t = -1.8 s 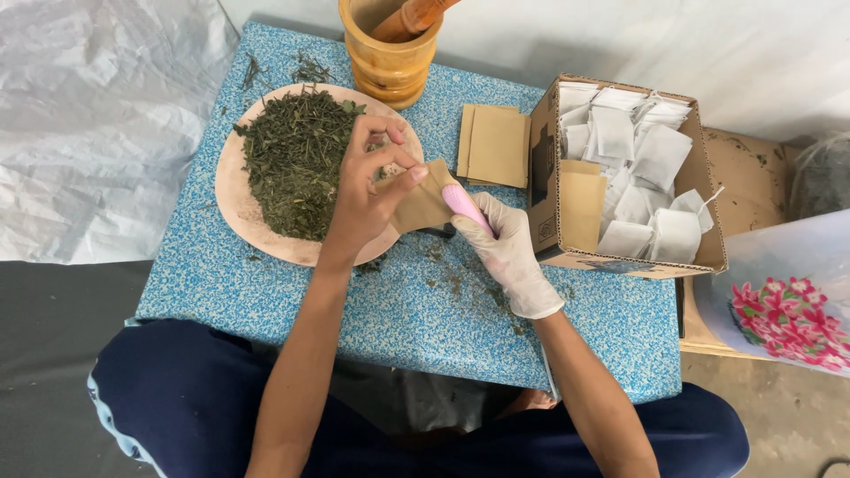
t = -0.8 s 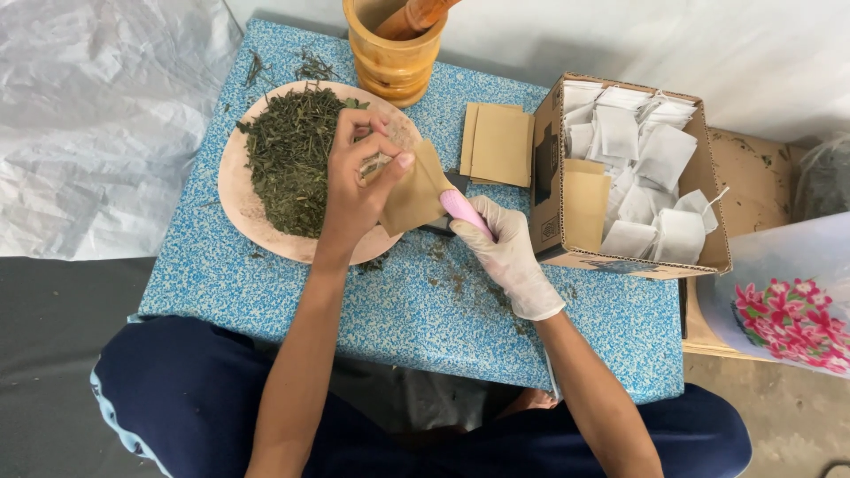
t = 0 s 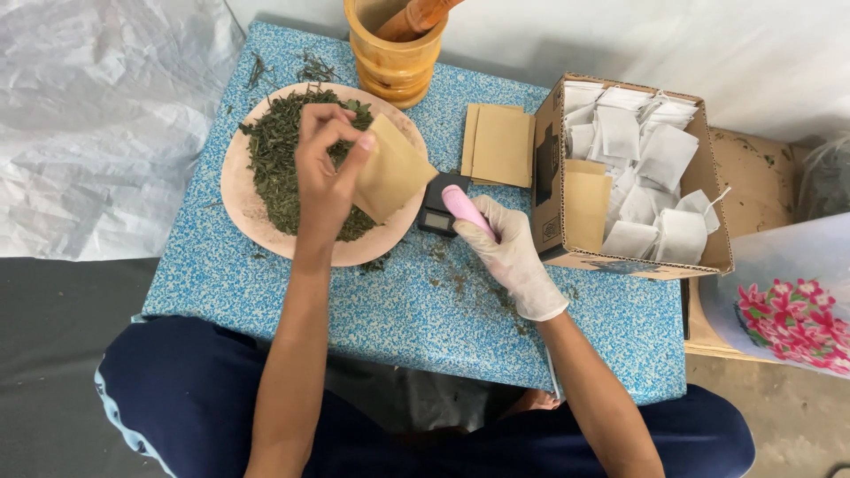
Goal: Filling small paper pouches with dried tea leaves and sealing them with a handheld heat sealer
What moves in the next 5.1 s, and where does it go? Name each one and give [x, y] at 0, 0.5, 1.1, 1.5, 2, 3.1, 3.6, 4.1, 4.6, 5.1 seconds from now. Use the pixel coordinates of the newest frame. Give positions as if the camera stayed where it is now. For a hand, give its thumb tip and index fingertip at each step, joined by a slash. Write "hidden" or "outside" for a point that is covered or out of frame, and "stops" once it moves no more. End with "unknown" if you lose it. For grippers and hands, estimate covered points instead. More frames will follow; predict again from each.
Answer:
brown paper pouch: [389, 169] [409, 179] [431, 216] [440, 212] [441, 207] [451, 205] [443, 190] [440, 197] [448, 205] [446, 206]
pink handheld heat sealer: [474, 220] [498, 209] [500, 213] [507, 210] [500, 211] [510, 205] [515, 198] [493, 194] [478, 208] [481, 207]
left hand: [372, 134]/[368, 153] [392, 141]/[400, 157] [456, 191]/[461, 194] [433, 173]/[456, 169] [446, 170]/[445, 179] [450, 172]/[452, 180] [425, 155]/[434, 165] [437, 162]/[431, 163] [451, 176]/[444, 168] [448, 171]/[447, 175]
right hand: [452, 221]/[457, 228] [501, 198]/[472, 200] [502, 207]/[484, 204] [499, 202]/[483, 200] [486, 205]/[476, 199] [505, 195]/[492, 183] [514, 181]/[494, 171] [479, 194]/[481, 184] [457, 204]/[465, 196] [463, 206]/[470, 202]

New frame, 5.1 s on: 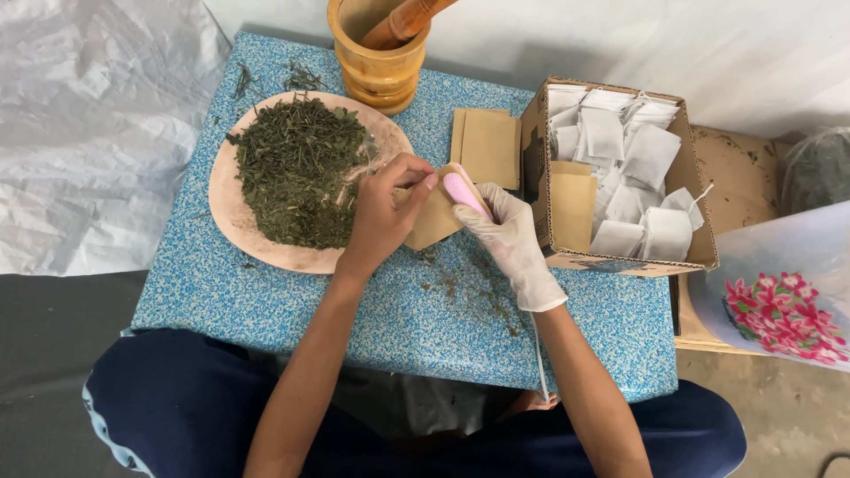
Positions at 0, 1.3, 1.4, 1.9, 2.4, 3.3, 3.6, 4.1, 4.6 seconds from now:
brown paper pouch: [437, 207] [430, 212] [429, 211] [426, 218] [424, 216] [423, 210] [419, 213] stops
left hand: [438, 173]/[437, 177] [434, 174]/[430, 185] [432, 173]/[426, 186] [439, 183]/[438, 186] [434, 174]/[430, 183] [425, 168]/[419, 177] [441, 180]/[429, 184] [437, 177]/[416, 192] [426, 169]/[405, 182]
right hand: [455, 207]/[462, 203] [445, 213]/[452, 210] [447, 216]/[454, 212] [441, 221]/[450, 218] [437, 220]/[448, 219] stops

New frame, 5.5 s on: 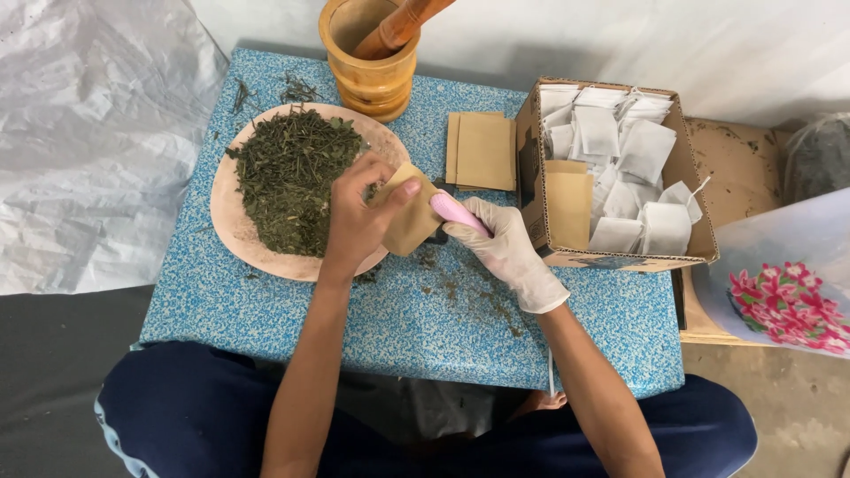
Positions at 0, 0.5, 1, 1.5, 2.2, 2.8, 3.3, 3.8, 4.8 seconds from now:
brown paper pouch: [410, 210] [406, 208] [403, 208] [401, 208] [398, 205] [415, 197] [436, 219] [430, 219] [457, 200]
pink handheld heat sealer: [462, 219] [463, 220] [463, 222] [462, 222] [463, 219] [491, 206] [485, 201] [475, 203] [491, 225]
left hand: [421, 183]/[402, 205] [415, 179]/[398, 200] [411, 177]/[394, 199] [408, 176]/[389, 199] [402, 172]/[387, 196] [390, 167]/[407, 179] [445, 198]/[442, 196] [437, 189]/[438, 191] [461, 235]/[454, 218]
right hand: [437, 226]/[447, 227] [438, 226]/[449, 230] [439, 228]/[448, 231] [440, 228]/[450, 229] [441, 228]/[451, 229] [474, 215]/[466, 208] [468, 207]/[471, 193] [457, 208]/[475, 179] [499, 189]/[500, 186]

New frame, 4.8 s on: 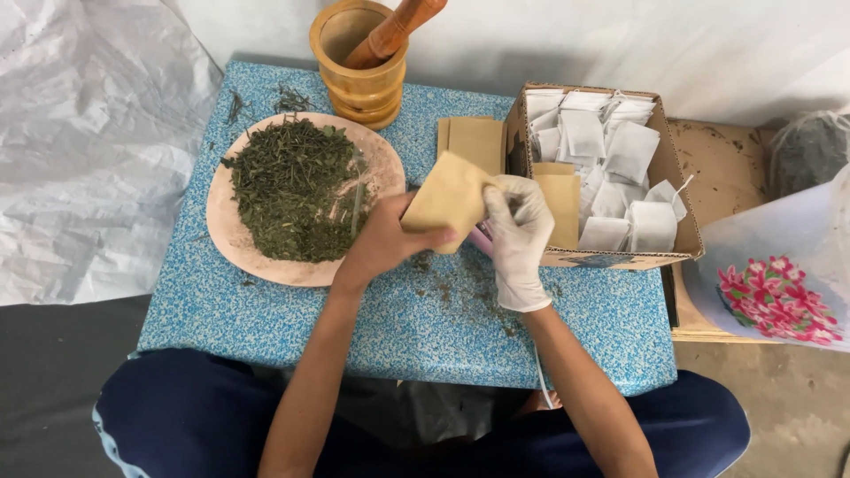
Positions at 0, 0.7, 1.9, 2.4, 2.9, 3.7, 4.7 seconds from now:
brown paper pouch: [448, 200] [435, 206] [603, 195] [596, 192] [581, 193] [575, 203] [575, 203]
white tea bag with string: [631, 151] [631, 151] [631, 151] [631, 151] [631, 151] [631, 151] [649, 150]
left hand: [451, 235]/[444, 218] [438, 200]/[430, 194] [568, 236]/[573, 180] [565, 230]/[566, 185] [579, 227]/[558, 209] [606, 177]/[618, 153] [635, 166]/[651, 133]
right hand: [486, 188]/[487, 186] [468, 196]/[490, 179] [603, 206]/[600, 190] [586, 209]/[593, 189] [575, 220]/[575, 210] [629, 177]/[632, 161] [647, 173]/[650, 150]

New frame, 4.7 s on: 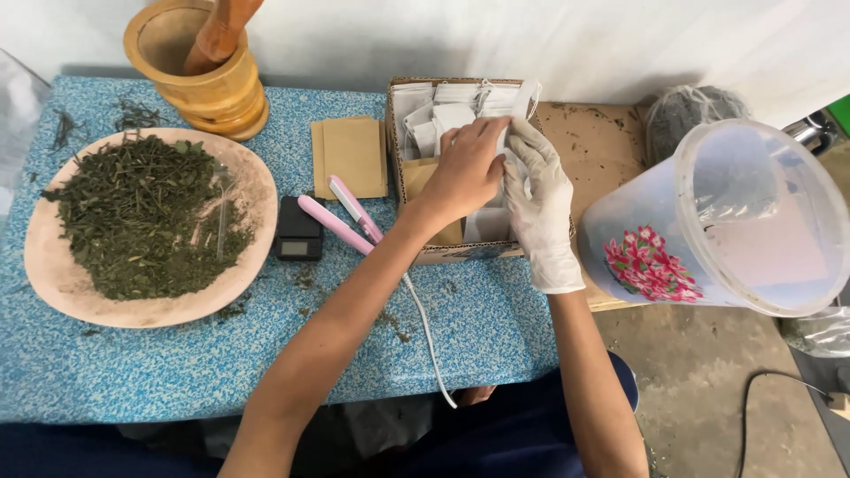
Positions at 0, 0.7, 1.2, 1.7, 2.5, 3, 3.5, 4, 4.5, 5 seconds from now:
white tea bag with string: [510, 137] [326, 203] [311, 232] [306, 233] [310, 234] [307, 233] [315, 238] [318, 234] [309, 248] [306, 255]
left hand: [499, 154]/[511, 120] [305, 191]/[321, 201] [297, 208]/[310, 226] [272, 199]/[279, 222] [291, 222]/[268, 196] [273, 210]/[285, 218] [273, 212]/[283, 244] [307, 237]/[288, 209] [289, 229]/[294, 247] [267, 222]/[277, 273]
right hand: [504, 161]/[506, 138] [317, 275]/[308, 257] [321, 216]/[322, 215] [330, 219]/[324, 224] [333, 222]/[325, 218] [331, 221]/[327, 222] [339, 219]/[328, 225] [345, 219]/[333, 228] [330, 225]/[322, 233] [329, 230]/[317, 236]

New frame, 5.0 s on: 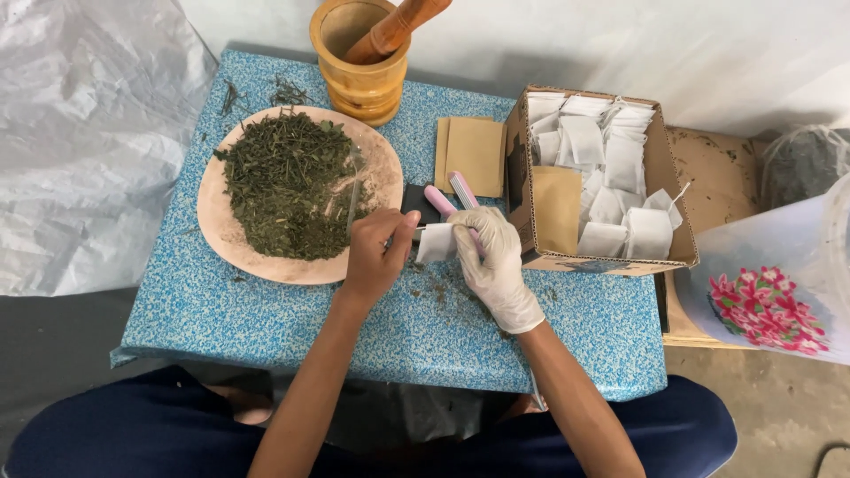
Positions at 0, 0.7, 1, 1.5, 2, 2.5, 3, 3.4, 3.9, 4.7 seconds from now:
pink handheld heat sealer: [457, 203] [457, 203] [457, 203] [462, 211] [468, 200] [471, 206] [466, 207] [465, 209] [476, 212] [485, 226]
white tea bag with string: [436, 243] [451, 233] [445, 223] [425, 207] [431, 193] [430, 203] [433, 209] [434, 213] [437, 213] [436, 226]
left hand: [412, 208]/[406, 256] [447, 228]/[428, 201] [435, 214]/[435, 215] [406, 191]/[412, 195] [413, 167]/[415, 170] [426, 178]/[424, 180] [432, 186]/[429, 195] [429, 184]/[437, 197] [434, 190]/[440, 192] [436, 199]/[439, 198]
right hand: [460, 223]/[447, 227] [475, 213]/[464, 219] [476, 213]/[466, 217] [440, 225]/[473, 181] [452, 211]/[478, 178] [454, 220]/[459, 196] [435, 227]/[459, 198] [436, 226]/[453, 207] [443, 221]/[455, 207] [445, 229]/[458, 213]

